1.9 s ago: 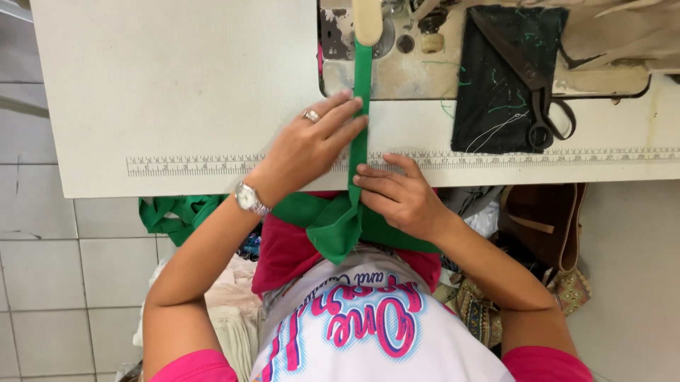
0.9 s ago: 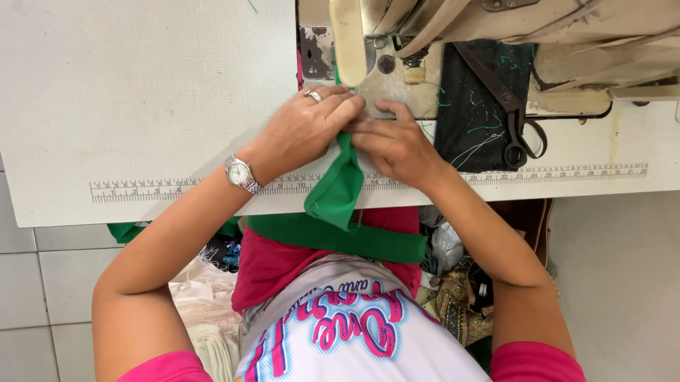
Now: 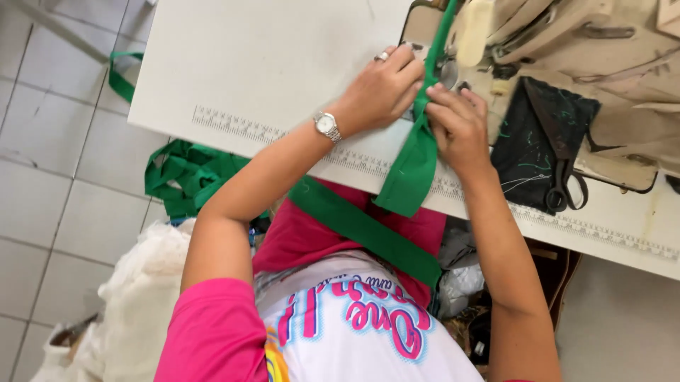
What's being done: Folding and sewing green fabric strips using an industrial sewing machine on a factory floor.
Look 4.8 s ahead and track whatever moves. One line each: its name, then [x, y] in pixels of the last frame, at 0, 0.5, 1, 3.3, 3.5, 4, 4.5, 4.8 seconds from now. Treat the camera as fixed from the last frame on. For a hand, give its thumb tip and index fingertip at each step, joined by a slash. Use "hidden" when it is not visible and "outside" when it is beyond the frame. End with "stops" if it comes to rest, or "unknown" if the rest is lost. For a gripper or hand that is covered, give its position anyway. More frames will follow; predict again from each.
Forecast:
folded green fabric strip: [423, 117] [421, 141] [412, 161] [422, 164] [420, 163] [413, 164] [384, 178] [392, 167]
left hand: [419, 83]/[415, 83] [407, 184]/[409, 170] [399, 234]/[406, 203] [408, 221]/[420, 206] [405, 221]/[417, 204] [396, 215]/[404, 195] [367, 214]/[373, 205] [375, 224]/[372, 208]
right hand: [433, 111]/[425, 111] [438, 114]/[431, 108] [441, 118]/[433, 106] outside outside/[482, 339] [375, 255]/[393, 222] [424, 206]/[425, 194] [385, 220]/[384, 182]

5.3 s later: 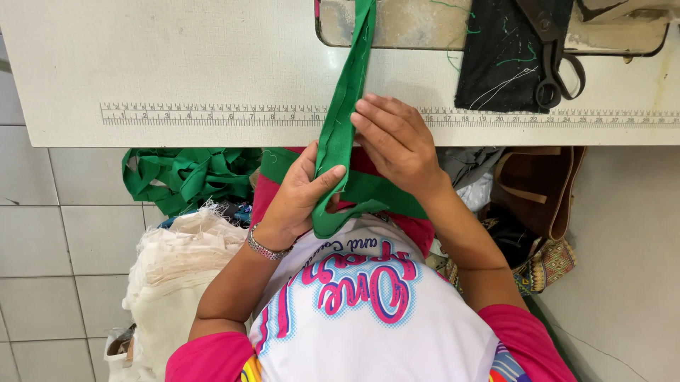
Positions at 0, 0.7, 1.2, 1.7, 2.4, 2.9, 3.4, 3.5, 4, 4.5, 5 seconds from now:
folded green fabric strip: [342, 115] [359, 96] [358, 92] [361, 84] [365, 65] [351, 69] [351, 54] [351, 74] [342, 97] [361, 87] [363, 66]
left hand: [345, 167]/[342, 151] [355, 161]/[350, 161] [351, 162]/[356, 149] [342, 22]/[360, 5] [362, 36]/[369, 33] outside outside [379, 20]/[337, 41] [348, 139]/[334, 109] [356, 141]/[352, 140] [365, 154]/[364, 131]
right hand: [353, 130]/[349, 117] [359, 137]/[358, 139] [358, 136]/[355, 138] [371, 129]/[368, 138] [372, 96]/[367, 100] [375, 39]/[371, 39] [375, 10]/[371, 11] [376, 15]/[374, 11] [361, 106]/[361, 93] [357, 125]/[358, 123] [367, 133]/[366, 130]

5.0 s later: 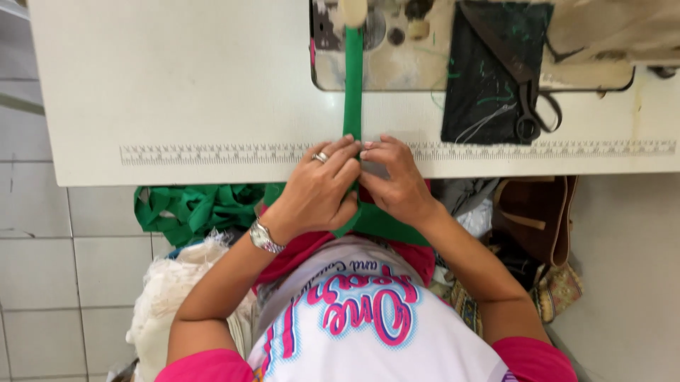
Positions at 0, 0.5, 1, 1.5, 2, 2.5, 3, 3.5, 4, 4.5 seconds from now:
folded green fabric strip: [353, 117] [351, 114] [353, 127] [357, 130] [349, 112] [350, 91] [346, 97] [349, 106] [351, 101] [349, 108]
left hand: [357, 193]/[355, 173] [357, 195]/[351, 170] [336, 147]/[346, 137] [350, 108]/[367, 95] [356, 66]/[361, 66] [347, 53]/[340, 47] [346, 123]/[335, 104] [350, 148]/[346, 120] [347, 154]/[345, 158] [349, 159]/[346, 162]
right hand: [358, 174]/[357, 171] [360, 170]/[355, 170] [360, 170]/[356, 172] [364, 153]/[362, 157] [370, 97]/[365, 100] [366, 77]/[360, 76] [374, 118]/[373, 104] [354, 146]/[343, 138] [345, 173]/[345, 163] [346, 184]/[344, 166]

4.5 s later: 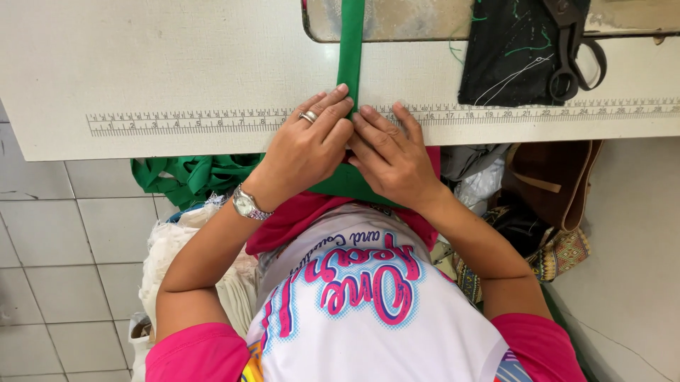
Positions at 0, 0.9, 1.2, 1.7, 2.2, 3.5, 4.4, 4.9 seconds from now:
folded green fabric strip: [350, 64] [351, 67] [350, 65] [352, 74] [356, 61] [364, 24] [364, 6] [364, 4]
left hand: [351, 128]/[347, 131] [353, 135]/[356, 132] [352, 135]/[359, 128] [344, 61]/[354, 57] [347, 58]/[365, 45] [357, 21]/[357, 21] [342, 25]/[359, 14] [344, 30]/[359, 14]
right hand: [347, 155]/[345, 134] [360, 148]/[352, 139] [363, 149]/[351, 142] [365, 148]/[355, 141] [369, 133]/[362, 126] [378, 63]/[368, 50] [384, 44]/[372, 32] [377, 46]/[364, 30]

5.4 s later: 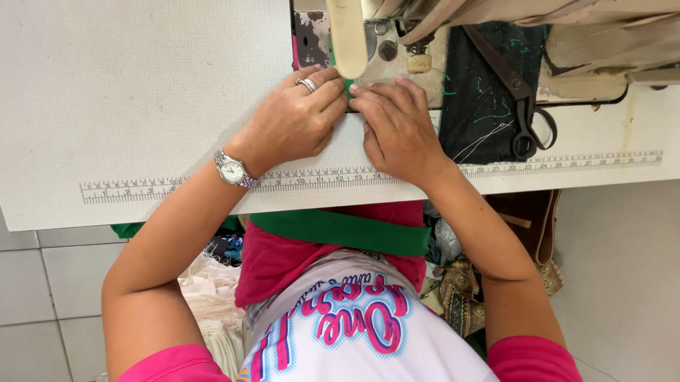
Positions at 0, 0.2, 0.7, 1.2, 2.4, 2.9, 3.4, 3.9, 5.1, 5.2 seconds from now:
folded green fabric strip: [347, 85] [332, 41] [326, 9] [329, 45] stops
wide green fabric strip: [340, 231] [340, 231] [340, 231] [340, 233] [422, 268] [397, 290] [330, 256] [330, 244] [358, 243] [360, 252]
large black scissors: [520, 92] [520, 92] [520, 92] [520, 92] [520, 92] [520, 92] [513, 92] [499, 174] [489, 182] [519, 122]
left hand: [343, 106]/[348, 95] [337, 92]/[349, 72] [330, 83]/[340, 38] [326, 233]/[328, 221] [224, 275]/[205, 282] [346, 306]/[343, 294] [298, 255]/[301, 248] [313, 263]/[315, 230] [347, 272]/[344, 227] [360, 283]/[361, 243]
right hand: [369, 122]/[353, 101] [364, 117]/[352, 87] [359, 123]/[358, 91] [386, 142]/[386, 122] [623, 225]/[591, 201] [423, 278]/[426, 268] [470, 119]/[499, 84] [450, 169]/[448, 147] [437, 156]/[439, 148] [470, 86]/[471, 70]

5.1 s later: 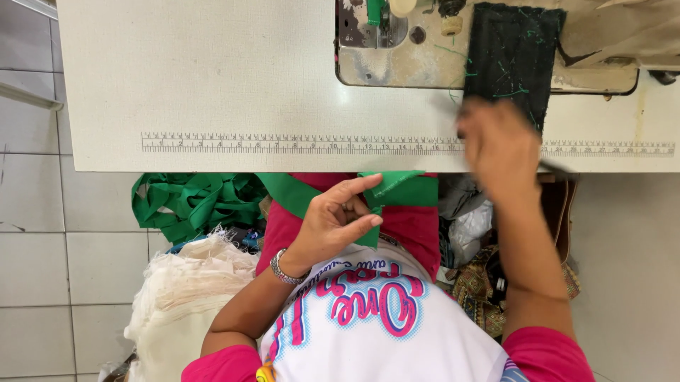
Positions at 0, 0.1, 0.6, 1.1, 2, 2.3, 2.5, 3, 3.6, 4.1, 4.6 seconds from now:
wide green fabric strip: [388, 191] [390, 194] [371, 203] [492, 203] [265, 252] [375, 200] [455, 176] [309, 177] [339, 196] [371, 158] [379, 142]
large black scissors: [510, 143] [538, 89] [538, 68] stops
left hand: [376, 218]/[375, 177] [388, 226]/[392, 188] [465, 242]/[478, 213] [428, 226]/[438, 204] unknown
right hand: [462, 119]/[464, 114] [493, 58]/[494, 42] [442, 241]/[432, 208] [622, 228]/[657, 210] [437, 224]/[434, 214] [577, 186]/[557, 191] [342, 267]/[343, 270] [355, 243]/[363, 245] [389, 260]/[410, 187] [408, 194]/[404, 165] [407, 156]/[414, 133]

